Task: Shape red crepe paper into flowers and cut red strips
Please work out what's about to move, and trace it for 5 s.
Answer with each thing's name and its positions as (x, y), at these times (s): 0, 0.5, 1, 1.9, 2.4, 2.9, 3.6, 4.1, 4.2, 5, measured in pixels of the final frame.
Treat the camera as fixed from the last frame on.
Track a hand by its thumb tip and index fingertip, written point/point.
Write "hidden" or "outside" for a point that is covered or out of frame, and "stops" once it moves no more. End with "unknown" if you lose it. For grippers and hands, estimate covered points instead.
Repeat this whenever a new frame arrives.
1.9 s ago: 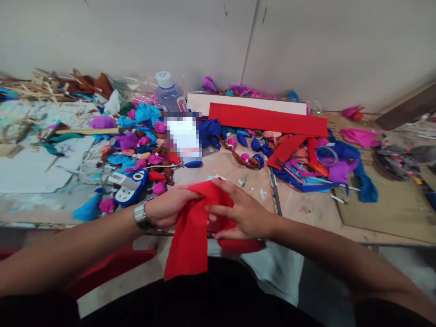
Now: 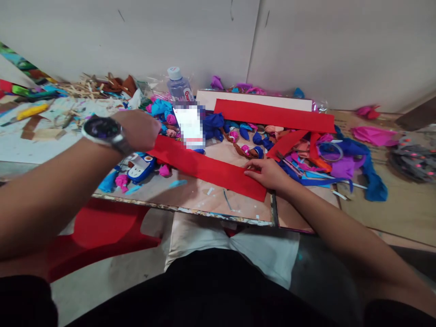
red crepe paper strip: (204, 167) (184, 161) (177, 160) (169, 157) (171, 157) (171, 158) (176, 158) (181, 162) (181, 162) (189, 163)
left hand: (160, 137)/(153, 137) (245, 206)/(247, 181) (243, 202)/(246, 178) (242, 199)/(247, 176) (242, 199)/(249, 176) (244, 201)/(251, 175) stops
right hand: (245, 172)/(244, 171) (247, 170)/(245, 166) (247, 170)/(249, 170) (249, 170)/(249, 169) (248, 171)/(248, 169) (254, 169)/(248, 169) (252, 170)/(248, 168) (250, 170)/(247, 169) (251, 170)/(247, 169) (254, 173)/(243, 170)

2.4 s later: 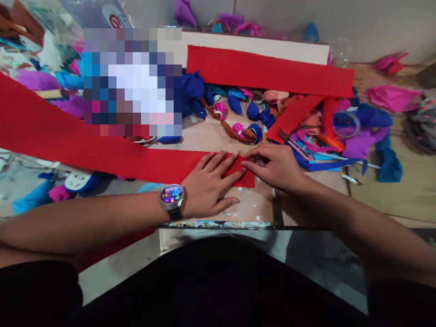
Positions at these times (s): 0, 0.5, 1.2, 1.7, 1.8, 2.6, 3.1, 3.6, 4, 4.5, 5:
red crepe paper strip: (123, 156) (122, 158) (130, 156) (142, 161) (142, 161) (156, 161) stops
right hand: (244, 162)/(243, 159) (251, 158)/(244, 158) (250, 160)/(244, 158) (247, 161)/(242, 159) (247, 160)/(242, 159) (251, 164)/(237, 161) (252, 167)/(240, 167) (252, 165)/(239, 167) (253, 165)/(241, 165) (254, 166)/(241, 166) (257, 167)/(241, 168)

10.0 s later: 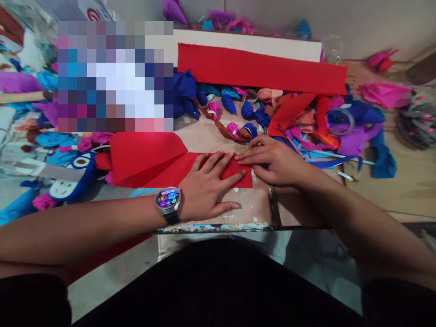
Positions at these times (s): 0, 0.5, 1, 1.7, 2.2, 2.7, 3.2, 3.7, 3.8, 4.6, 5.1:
left hand: (239, 206)/(244, 173) (239, 205)/(243, 171) (240, 204)/(240, 165) (239, 203)/(242, 168) (236, 197)/(240, 167) (236, 198)/(239, 167) (236, 198)/(239, 167) (237, 198)/(240, 163) (237, 198)/(240, 163) (237, 197)/(240, 165) (239, 198)/(241, 167)

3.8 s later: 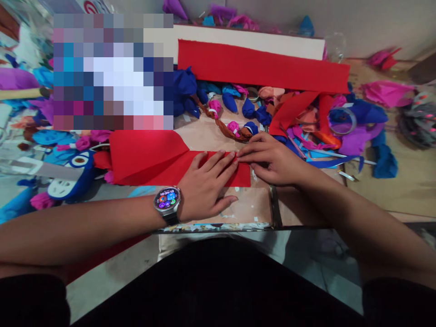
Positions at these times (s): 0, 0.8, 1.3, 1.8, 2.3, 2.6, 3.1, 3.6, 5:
right hand: (252, 165)/(234, 163) (253, 165)/(236, 165) (255, 165)/(236, 166) (258, 164)/(248, 172) (259, 165)/(253, 175) (260, 162)/(253, 172) (261, 161)/(254, 171) (260, 159)/(251, 167) (256, 159)/(245, 165)

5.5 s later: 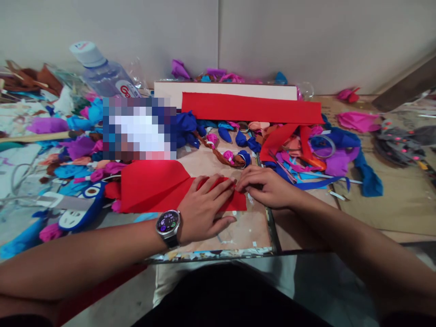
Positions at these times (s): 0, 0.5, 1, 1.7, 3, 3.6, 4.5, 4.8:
left hand: (235, 218)/(236, 190) (235, 217)/(235, 189) (234, 219)/(235, 188) (234, 219)/(236, 190) (233, 217)/(229, 198) (233, 218)/(231, 198) (233, 218)/(233, 190) (232, 220)/(234, 197)
right hand: (247, 189)/(238, 194) (243, 187)/(233, 188) (240, 188)/(233, 187) (238, 193)/(231, 190) (237, 193)/(229, 190) (238, 192)/(229, 191) (244, 190)/(229, 192) (245, 190)/(229, 192)

